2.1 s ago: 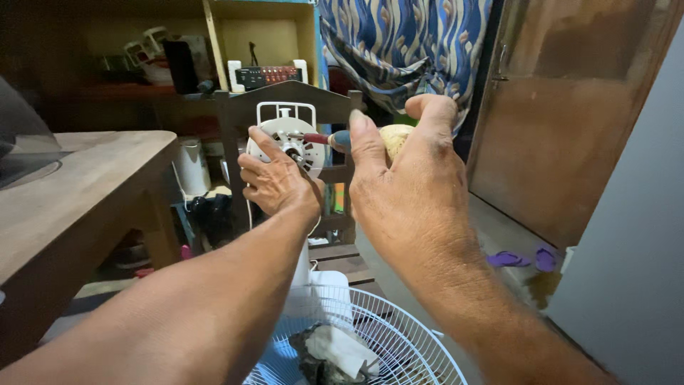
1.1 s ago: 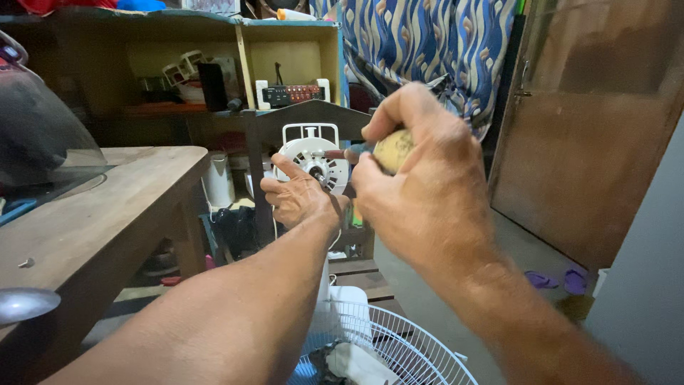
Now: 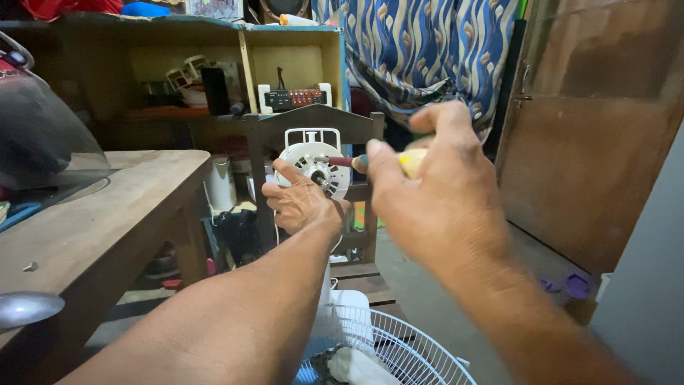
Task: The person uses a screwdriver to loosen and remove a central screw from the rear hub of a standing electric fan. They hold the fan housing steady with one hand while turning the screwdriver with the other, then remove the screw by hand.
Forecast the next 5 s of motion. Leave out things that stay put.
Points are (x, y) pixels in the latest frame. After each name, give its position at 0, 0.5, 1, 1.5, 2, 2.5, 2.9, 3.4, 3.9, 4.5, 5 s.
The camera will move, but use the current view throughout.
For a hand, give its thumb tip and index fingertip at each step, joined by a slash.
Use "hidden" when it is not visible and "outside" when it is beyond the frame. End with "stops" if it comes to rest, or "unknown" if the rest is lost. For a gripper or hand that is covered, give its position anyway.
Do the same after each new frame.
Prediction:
screwdriver with red shaft and blue-yellow handle: (359, 164) (356, 162) (349, 168) (354, 186) (357, 186) (359, 174) (367, 189) (383, 167) (381, 178) (377, 166) (385, 175)
left hand: (347, 208)/(270, 162) (344, 210)/(269, 162) (348, 207)/(268, 163) (346, 204)/(268, 163) (344, 206)/(269, 163) (339, 210)/(269, 164) (342, 210)/(269, 165) (341, 202)/(274, 171) (298, 119)/(303, 142) (310, 114)/(312, 135) (318, 117)/(316, 139)
right hand: (378, 148)/(417, 127) (368, 158)/(408, 136) (369, 191)/(371, 166) (371, 211)/(363, 183) (380, 203)/(382, 197) (393, 161)/(382, 177) (385, 194)/(388, 179) (434, 144)/(425, 158) (434, 158)/(424, 174) (412, 158)/(423, 157) (433, 166)/(438, 181)

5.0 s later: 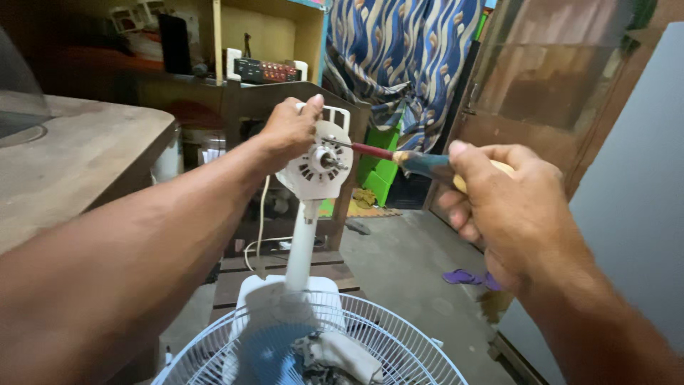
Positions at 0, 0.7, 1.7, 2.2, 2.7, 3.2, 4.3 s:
screwdriver with red shaft and blue-yellow handle: (406, 159) (391, 152) (403, 154) (400, 150) (398, 152) (392, 169) (394, 180)
right hand: (459, 151)/(457, 167) (426, 142)/(451, 132) (434, 154)/(463, 126) (433, 148)/(457, 125) (437, 169)/(449, 155) (428, 192)/(426, 170) (446, 174)/(413, 186)

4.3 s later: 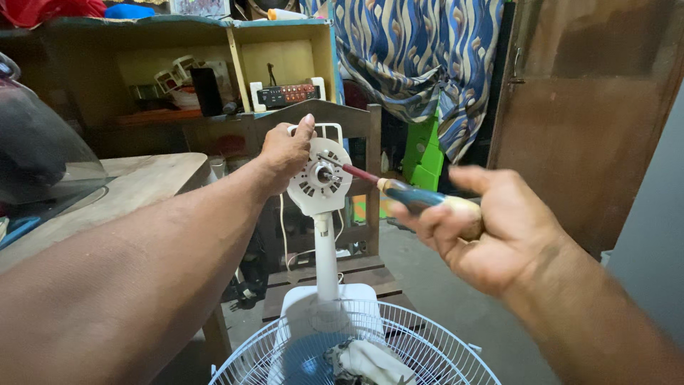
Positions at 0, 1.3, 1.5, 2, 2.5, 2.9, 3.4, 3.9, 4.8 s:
screwdriver with red shaft and blue-yellow handle: (389, 187) (375, 189) (381, 182) (380, 192) (377, 207) (418, 202) (390, 230) (398, 240) (384, 274)
left hand: (312, 117)/(313, 139) (308, 119)/(309, 139) (308, 119)/(309, 140) (309, 119)/(308, 140) (308, 118)/(307, 137) (292, 182)/(279, 178) (330, 210)/(313, 200) (340, 206)/(287, 189) (272, 212)/(242, 190)
right hand: (438, 177)/(409, 191) (413, 193)/(401, 203) (418, 176)/(413, 192) (406, 198)/(413, 191) (392, 235)/(408, 197) (426, 220)/(420, 221) (402, 240)/(388, 243) (406, 249)/(394, 256) (395, 293)/(381, 305)

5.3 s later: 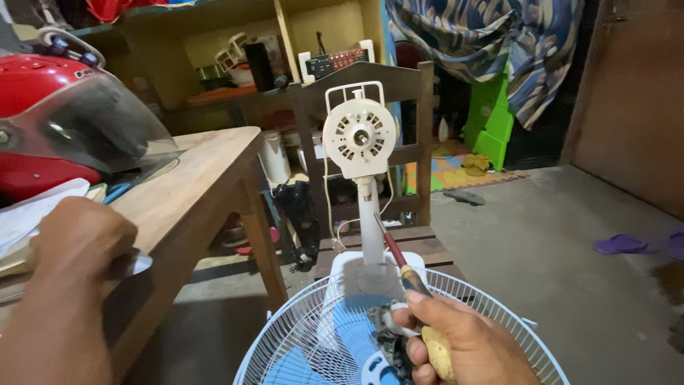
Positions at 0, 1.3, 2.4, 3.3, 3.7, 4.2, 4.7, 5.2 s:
screwdriver with red shaft and blue-yellow handle: (410, 278) (422, 174) (389, 261) (445, 208) (447, 154) (438, 162) (434, 157) (429, 151)
small metal screw: hidden hidden (262, 178) (366, 154) hidden hidden hidden hidden
left hand: (120, 240)/(101, 232) (298, 196)/(295, 192) (260, 181)/(271, 179) (363, 151)/(374, 153) (382, 129)/(391, 127) (380, 136)/(389, 132) stops
right hand: (413, 295)/(402, 320) (443, 228)/(445, 181) (423, 323)/(424, 264) (487, 259)/(501, 224) (468, 192)/(476, 152) (453, 199)/(463, 164) (450, 193)/(455, 157) (443, 179)/(450, 143)

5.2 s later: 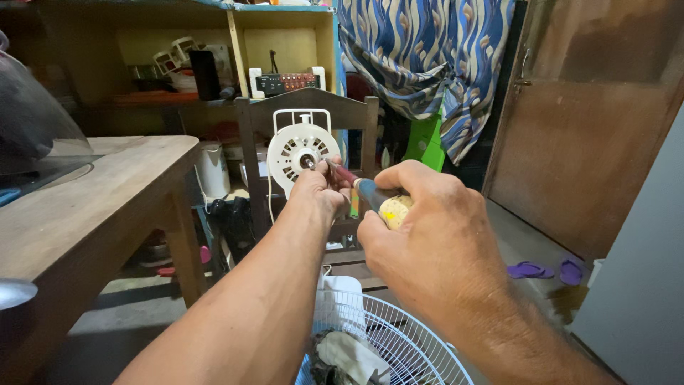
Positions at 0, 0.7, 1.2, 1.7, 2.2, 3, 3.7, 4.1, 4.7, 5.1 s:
screwdriver with red shaft and blue-yellow handle: (363, 186) (373, 172) (374, 172) (365, 167) (362, 170) (376, 184) (376, 185) (367, 179) (379, 185) (361, 182)
left hand: (326, 158)/(333, 158) (350, 165)/(369, 160) (351, 153)/(363, 162) (351, 154)/(364, 157) (352, 155)/(363, 166) (368, 155)/(377, 185) (367, 167)/(379, 183) (368, 173)/(386, 183) (373, 158)/(379, 177) (362, 188)/(377, 198)
right hand: (375, 215)/(384, 180) (382, 168)/(387, 167) (409, 203)/(425, 159) (385, 188)/(400, 134) (376, 209)/(392, 146) (397, 228)/(417, 172) (384, 229)/(419, 173) (390, 205)/(427, 221) (387, 223)/(414, 182) (391, 198)/(417, 202)

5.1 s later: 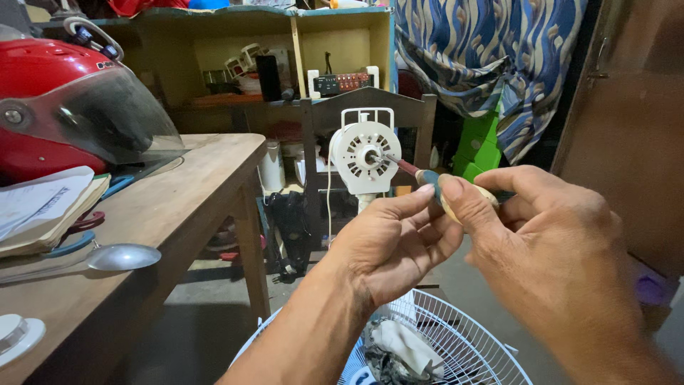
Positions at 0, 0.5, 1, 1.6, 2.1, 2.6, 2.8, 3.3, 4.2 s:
screwdriver with red shaft and blue-yellow handle: (426, 178) (427, 183) (424, 177) (430, 173) (442, 173) (439, 178) (441, 178) (435, 177) (439, 182)
left hand: (426, 184)/(439, 193) (434, 161)/(459, 179) (415, 173)/(435, 183) (422, 177)/(443, 183) (427, 162)/(451, 176) (427, 158)/(449, 174) (428, 152)/(451, 173) (433, 173)/(450, 187) (435, 178)/(451, 190)
right hand: (459, 192)/(482, 198) (443, 228)/(462, 175) (443, 205)/(470, 180) (472, 192)/(482, 189) (460, 196)/(483, 173) (449, 211)/(479, 173) (452, 214)/(472, 183) (451, 224)/(480, 185) (460, 217)/(487, 202)

